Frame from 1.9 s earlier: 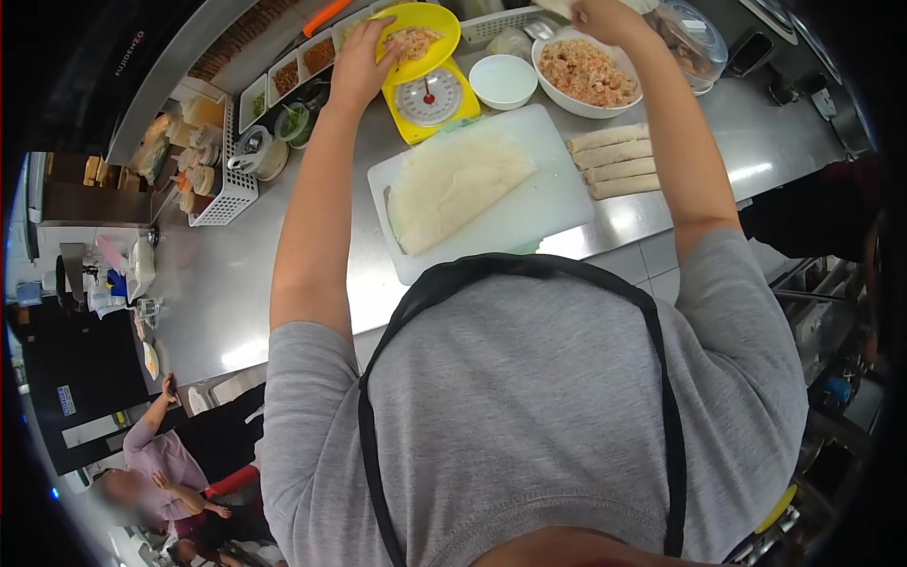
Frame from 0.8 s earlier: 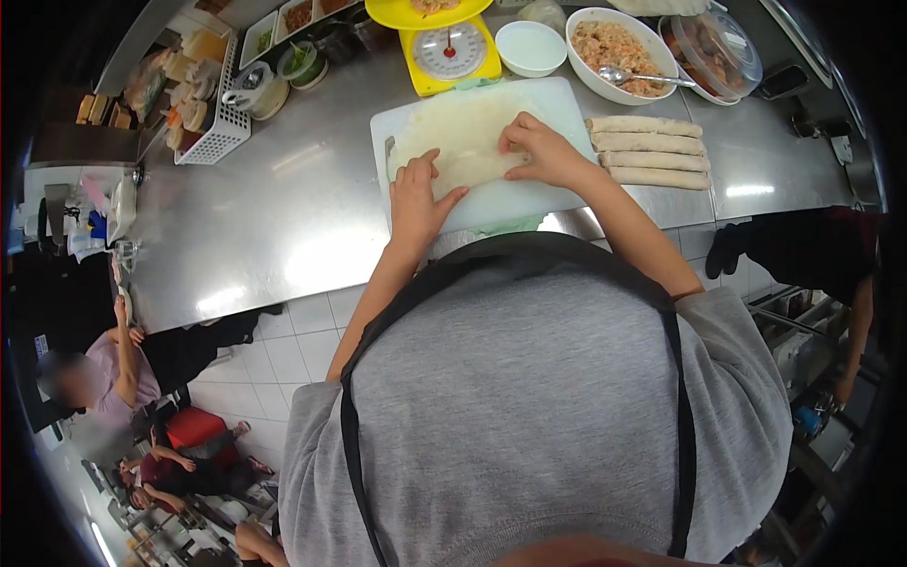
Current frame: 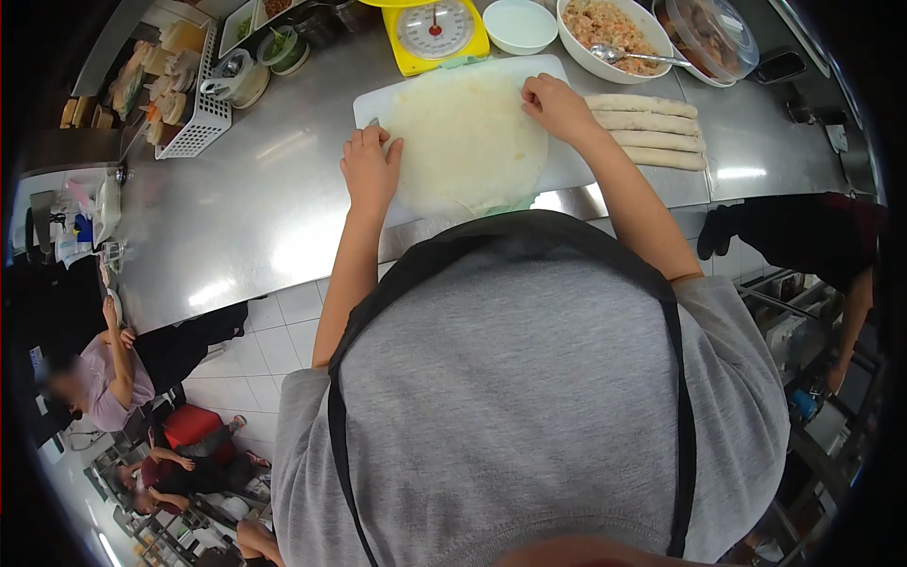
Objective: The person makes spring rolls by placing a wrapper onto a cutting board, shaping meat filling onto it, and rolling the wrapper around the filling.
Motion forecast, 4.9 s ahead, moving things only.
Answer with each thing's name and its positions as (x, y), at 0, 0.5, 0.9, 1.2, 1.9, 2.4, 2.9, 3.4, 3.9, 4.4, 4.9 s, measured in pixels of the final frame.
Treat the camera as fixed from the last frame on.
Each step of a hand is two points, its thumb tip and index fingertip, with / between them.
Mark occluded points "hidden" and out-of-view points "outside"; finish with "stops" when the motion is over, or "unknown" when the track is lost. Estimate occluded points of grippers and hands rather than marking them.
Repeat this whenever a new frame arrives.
round spring roll wrapper: (468, 142) (471, 111) (446, 78) (454, 58) (477, 134) (473, 110) (490, 73) (533, 88) (541, 83) (486, 139) (480, 125)
left hand: (399, 138)/(383, 134) (480, 110)/(422, 59) (386, 89)/(384, 57) (368, 76)/(387, 46) (405, 105)/(389, 98) (394, 66)/(388, 65) (424, 102)/(424, 65) (492, 112)/(436, 9) (490, 100)/(486, 84) (423, 118)/(414, 114) (411, 107)/(397, 90)
right hand: (524, 103)/(528, 88) (509, 71)/(503, 51) (512, 31)/(506, 27) (554, 38)/(536, 29) (521, 80)/(527, 74) (539, 42)/(540, 43) (566, 34)/(559, 16) (532, 48)/(503, 36) (593, 57)/(573, 29) (505, 84)/(501, 62) (518, 55)/(521, 36)

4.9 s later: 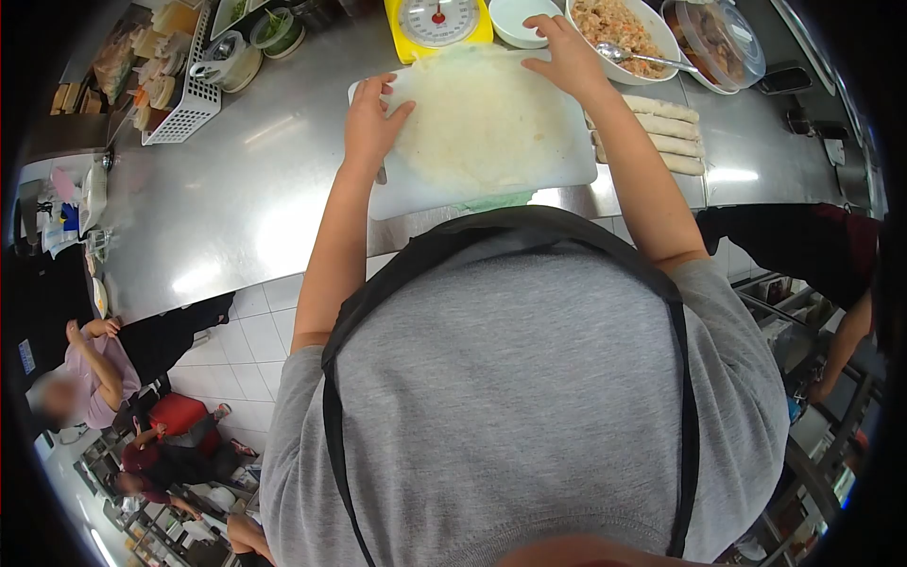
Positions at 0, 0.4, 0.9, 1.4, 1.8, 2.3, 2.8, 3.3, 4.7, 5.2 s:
portion of meat filling: hidden hidden outside (469, 58) (492, 130) (493, 124) (501, 125) (499, 131) (520, 125) (521, 122)
left hand: (410, 96)/(396, 78) (463, 127)/(451, 86) unknown
right hand: (524, 49)/(529, 29) (499, 124)/(503, 79) outside unknown

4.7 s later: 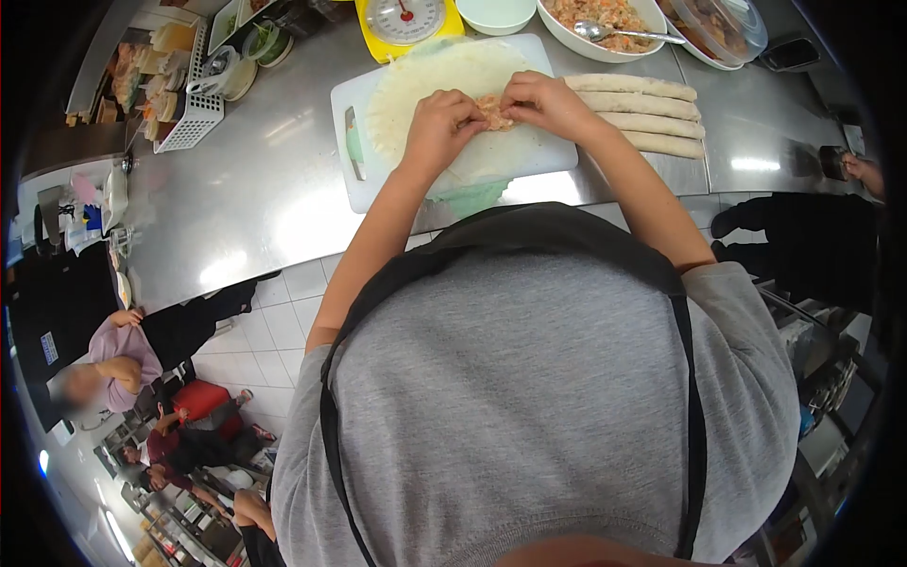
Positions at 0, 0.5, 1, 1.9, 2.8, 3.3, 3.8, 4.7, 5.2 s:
portion of meat filling: (490, 113) (491, 111) (461, 121) (459, 119) (458, 119) (459, 119) (471, 116) (477, 116) (467, 117)
left hand: (483, 129)/(480, 104) (495, 124)/(491, 70) (453, 135)/(452, 93) (437, 134)/(433, 113) (434, 131)/(428, 95) (416, 135)/(416, 124) (491, 129)/(473, 62) (508, 121)/(510, 67) (465, 129)/(462, 73)
right hand: (508, 115)/(507, 106) (512, 127)/(501, 98) (496, 116)/(489, 99) (479, 133)/(472, 100) (493, 117)/(487, 95) (504, 116)/(505, 109) (541, 89)/(538, 48) (524, 119)/(517, 97) (519, 118)/(513, 100)

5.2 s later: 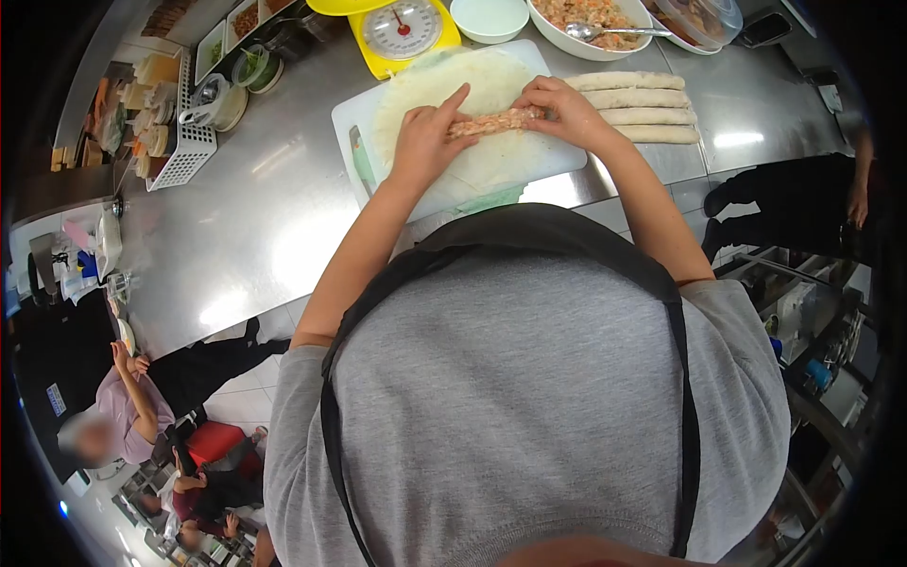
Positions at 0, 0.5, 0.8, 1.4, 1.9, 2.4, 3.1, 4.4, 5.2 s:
portion of meat filling: (476, 126) (461, 133) (460, 133) (451, 136) (450, 136) (451, 133) (460, 132) (452, 135) (463, 131)
left hand: (475, 139)/(468, 82) (418, 156)/(395, 106) (406, 148)/(397, 117) (413, 157)/(402, 133) (414, 152)/(398, 107) (420, 155)/(416, 126) (445, 141)/(430, 97) (421, 153)/(401, 108) (449, 144)/(436, 96)
right hand: (526, 123)/(518, 106) (505, 117)/(498, 102) (431, 143)/(426, 135) (448, 138)/(445, 128) (441, 132)/(437, 122) (444, 139)/(441, 124) (491, 126)/(483, 100) (465, 130)/(454, 117) (508, 127)/(499, 106)

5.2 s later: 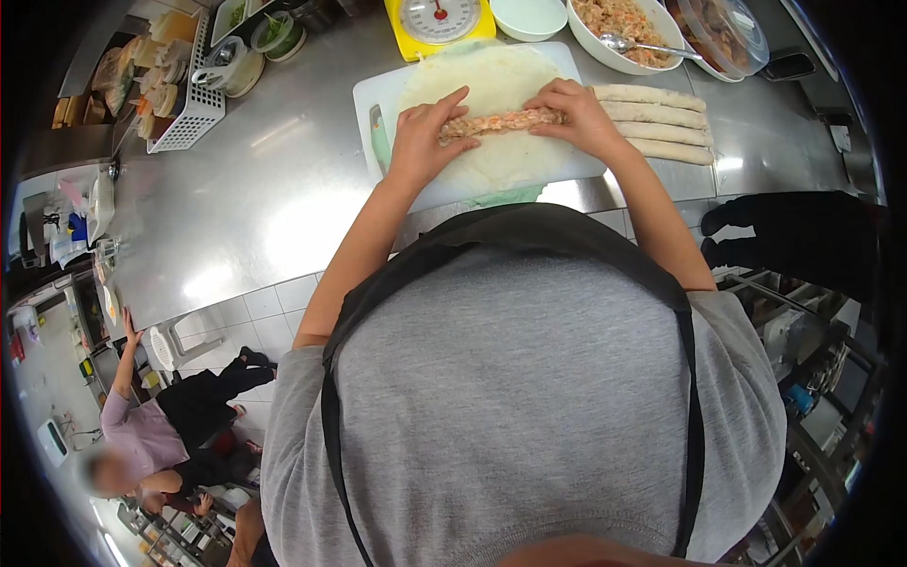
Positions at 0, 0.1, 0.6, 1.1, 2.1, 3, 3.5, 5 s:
round spring roll wrapper: (482, 118) (482, 118) (482, 118) (482, 118) (482, 118) (482, 118) (482, 118) (478, 85)
left hand: (474, 135)/(469, 84) (490, 134)/(487, 84) (436, 143)/(428, 99) (440, 140)/(438, 125) (551, 132)/(561, 81) (441, 135)/(427, 88) (443, 146)/(431, 95) (448, 97)/(432, 80)
right hand: (535, 126)/(528, 104) (547, 127)/(538, 103) (551, 127)/(542, 103) (485, 126)/(484, 115) (565, 124)/(555, 105) (498, 133)/(490, 99) (525, 129)/(521, 104) (515, 75)/(522, 59)

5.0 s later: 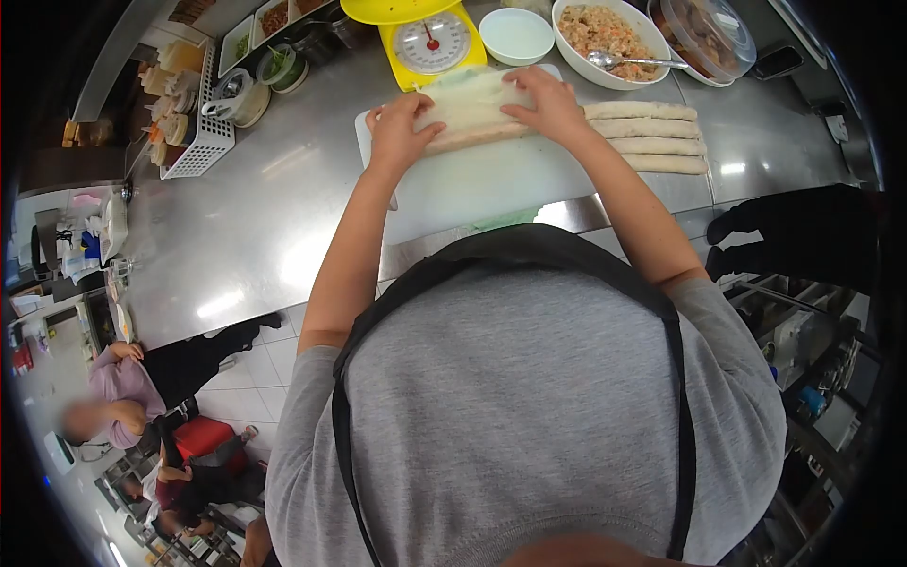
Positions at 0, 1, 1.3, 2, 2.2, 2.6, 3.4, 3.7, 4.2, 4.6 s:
round spring roll wrapper: (472, 112) (469, 117) (476, 118) (468, 117) (469, 116) (470, 118) (473, 120) (473, 119) (478, 136) (482, 135)
left hand: (443, 126)/(428, 110) (511, 143)/(515, 100) (431, 162)/(428, 121) (530, 147)/(537, 94) (525, 144)/(533, 90) (489, 151)/(489, 93) (441, 163)/(433, 117) (463, 159)/(462, 134) (473, 177)/(475, 138) (429, 184)/(418, 149)
right hand: (506, 101)/(512, 84) (547, 144)/(529, 117) (544, 142)/(527, 115) (553, 142)/(538, 112) (549, 141)/(535, 112) (504, 149)/(501, 126) (522, 142)/(523, 122) (507, 145)/(504, 127) (498, 174)/(498, 149) (487, 68)/(500, 34)

